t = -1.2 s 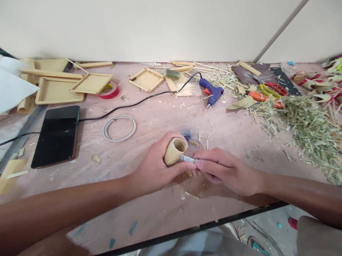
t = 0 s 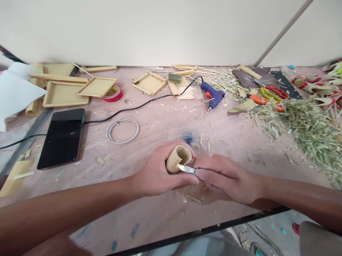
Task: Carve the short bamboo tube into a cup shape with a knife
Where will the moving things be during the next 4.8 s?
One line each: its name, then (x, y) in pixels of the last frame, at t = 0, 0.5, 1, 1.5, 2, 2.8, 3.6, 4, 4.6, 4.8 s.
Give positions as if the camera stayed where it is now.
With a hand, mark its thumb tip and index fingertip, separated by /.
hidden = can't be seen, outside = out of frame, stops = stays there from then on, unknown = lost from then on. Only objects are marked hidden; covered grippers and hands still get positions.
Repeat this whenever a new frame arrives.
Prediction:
short bamboo tube: (178, 159) (173, 155) (163, 140) (164, 135) (163, 137) (161, 139) (163, 137) (166, 137) (168, 138) (163, 132)
craft knife: (192, 171) (224, 118) (192, 98) (182, 137) (179, 141) (187, 126) (187, 140) (187, 150) (189, 146) (186, 130)
left hand: (202, 183)/(193, 162) (199, 171)/(183, 166) (169, 129)/(170, 121) (180, 141)/(172, 127) (187, 141)/(172, 139) (185, 138)/(170, 143) (188, 148)/(172, 129) (189, 155)/(174, 126) (189, 154)/(175, 126) (175, 135)/(171, 121)
right hand: (195, 171)/(205, 187) (221, 116)/(220, 131) (190, 102)/(194, 118) (181, 141)/(187, 148) (179, 145)/(194, 156) (185, 130)/(198, 146) (180, 146)/(195, 155) (179, 164)/(189, 167) (181, 157)/(192, 159) (185, 133)/(202, 142)

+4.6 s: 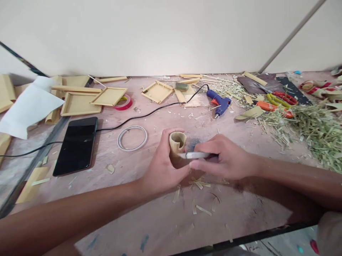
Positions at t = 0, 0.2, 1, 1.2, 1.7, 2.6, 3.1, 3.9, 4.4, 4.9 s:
short bamboo tube: (177, 146) (173, 140) (175, 142) (173, 142) (174, 142) (176, 144) (177, 145) (175, 147) (183, 164) (183, 160)
craft knife: (198, 155) (196, 139) (195, 145) (194, 144) (202, 125) (195, 145) (195, 149) (198, 145) (202, 149) (227, 117)
left hand: (198, 164)/(184, 135) (185, 144)/(180, 129) (189, 144)/(182, 143) (187, 143)/(180, 143) (187, 146)/(180, 137) (181, 140)/(183, 141) (182, 146)/(186, 143) (171, 132)/(177, 135) (182, 146)/(190, 149) (179, 140)/(193, 145)
right hand: (191, 167)/(202, 168) (195, 142)/(211, 151) (195, 147)/(205, 159) (195, 147)/(205, 159) (203, 129)/(220, 143) (198, 148)/(203, 150) (198, 152)/(205, 157) (200, 148)/(209, 159) (191, 161)/(190, 157) (204, 127)/(207, 134)

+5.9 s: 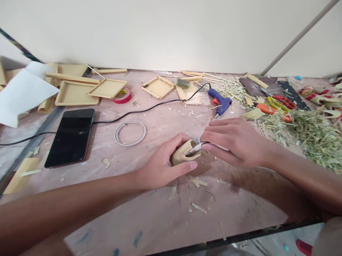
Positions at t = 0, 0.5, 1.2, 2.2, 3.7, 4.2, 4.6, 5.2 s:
short bamboo tube: (185, 152) (183, 152) (183, 133) (187, 156) (182, 153) (186, 162) (184, 157) (182, 155)
craft knife: (201, 146) (196, 149) (199, 128) (199, 154) (200, 146) (196, 159) (192, 153) (200, 141)
left hand: (200, 163)/(194, 152) (201, 158)/(197, 154) (203, 137)/(187, 150) (202, 167)/(195, 163) (200, 157)/(188, 160) (208, 175)/(189, 173) (206, 170)/(189, 167) (202, 163)/(188, 165)
right hand: (202, 146)/(205, 148) (198, 149)/(209, 158) (201, 126)/(217, 137) (201, 154)/(212, 161) (202, 144)/(222, 153) (199, 159)/(215, 167) (196, 155)/(208, 165) (204, 140)/(224, 152)

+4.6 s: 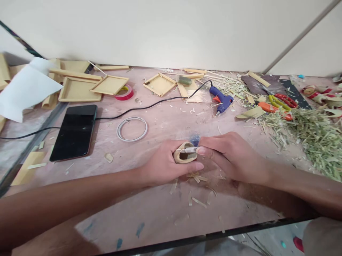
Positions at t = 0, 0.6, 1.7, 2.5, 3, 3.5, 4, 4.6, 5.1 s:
short bamboo tube: (185, 153) (183, 151) (185, 151) (183, 148) (183, 147) (181, 148) (186, 160) (186, 164) (180, 139)
craft knife: (193, 149) (201, 137) (194, 150) (197, 147) (193, 147) (195, 147) (197, 155) (231, 91) (203, 135)
left hand: (206, 166)/(190, 162) (203, 159)/(189, 160) (202, 155)/(190, 157) (200, 153)/(190, 153) (198, 149)/(188, 152) (200, 152)/(186, 155) (206, 180)/(187, 169) (206, 180)/(189, 174) (196, 143)/(189, 139)
right hand: (197, 150)/(209, 161) (205, 136)/(225, 148) (198, 150)/(213, 159) (198, 146)/(217, 154) (197, 148)/(210, 158) (197, 147)/(213, 157) (199, 155)/(213, 162) (233, 93)/(235, 116) (200, 139)/(220, 146)

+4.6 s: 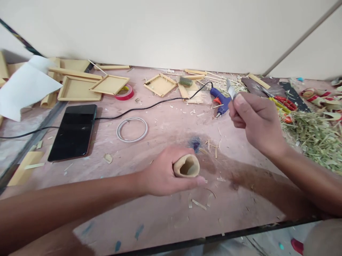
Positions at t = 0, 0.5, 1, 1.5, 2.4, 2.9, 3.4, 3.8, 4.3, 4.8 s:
short bamboo tube: (186, 166) (181, 140) (183, 144) (179, 144) (182, 146) (179, 143) (183, 145) (179, 145) (182, 146) (178, 146)
craft knife: (232, 93) (203, 137) (198, 146) (195, 145) (193, 151) (197, 143) (194, 148) (200, 135) (195, 149) (196, 141)
left hand: (206, 182)/(189, 176) (196, 145)/(189, 140) (203, 151)/(192, 148) (202, 149)/(186, 153) (201, 154)/(186, 152) (196, 147)/(187, 146) (199, 150)/(187, 150) (197, 147)/(185, 151) (201, 152)/(190, 150) (196, 147)/(184, 151)
right hand: (234, 95)/(236, 118) (201, 141)/(220, 148) (199, 148)/(206, 154) (199, 145)/(206, 156) (197, 153)/(205, 163) (199, 143)/(208, 155) (198, 150)/(208, 161) (200, 137)/(206, 151) (197, 151)/(206, 162) (199, 142)/(202, 154)

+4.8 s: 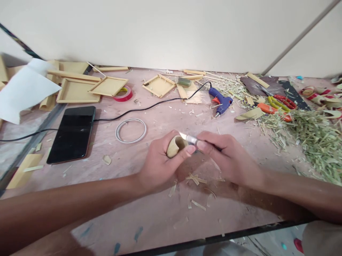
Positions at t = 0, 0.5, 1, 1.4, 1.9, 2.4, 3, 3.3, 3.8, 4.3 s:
short bamboo tube: (176, 146) (174, 139) (175, 138) stops
craft knife: (194, 141) (202, 129) (194, 142) (193, 146) (191, 150) (192, 150) (206, 146) (197, 143) stops
left hand: (195, 148)/(183, 151) (188, 145)/(181, 134) (190, 143)/(183, 129) (181, 133)/(183, 138) (180, 140)/(184, 137) (181, 145)/(184, 141) stops
right hand: (197, 142)/(201, 155) (200, 135)/(209, 146) (196, 147)/(198, 156) (195, 151)/(198, 160) (193, 153)/(195, 161) (199, 158)/(203, 159) (210, 152)/(223, 162) (202, 148)/(205, 151) (208, 153)/(208, 155) (209, 150)/(208, 152)

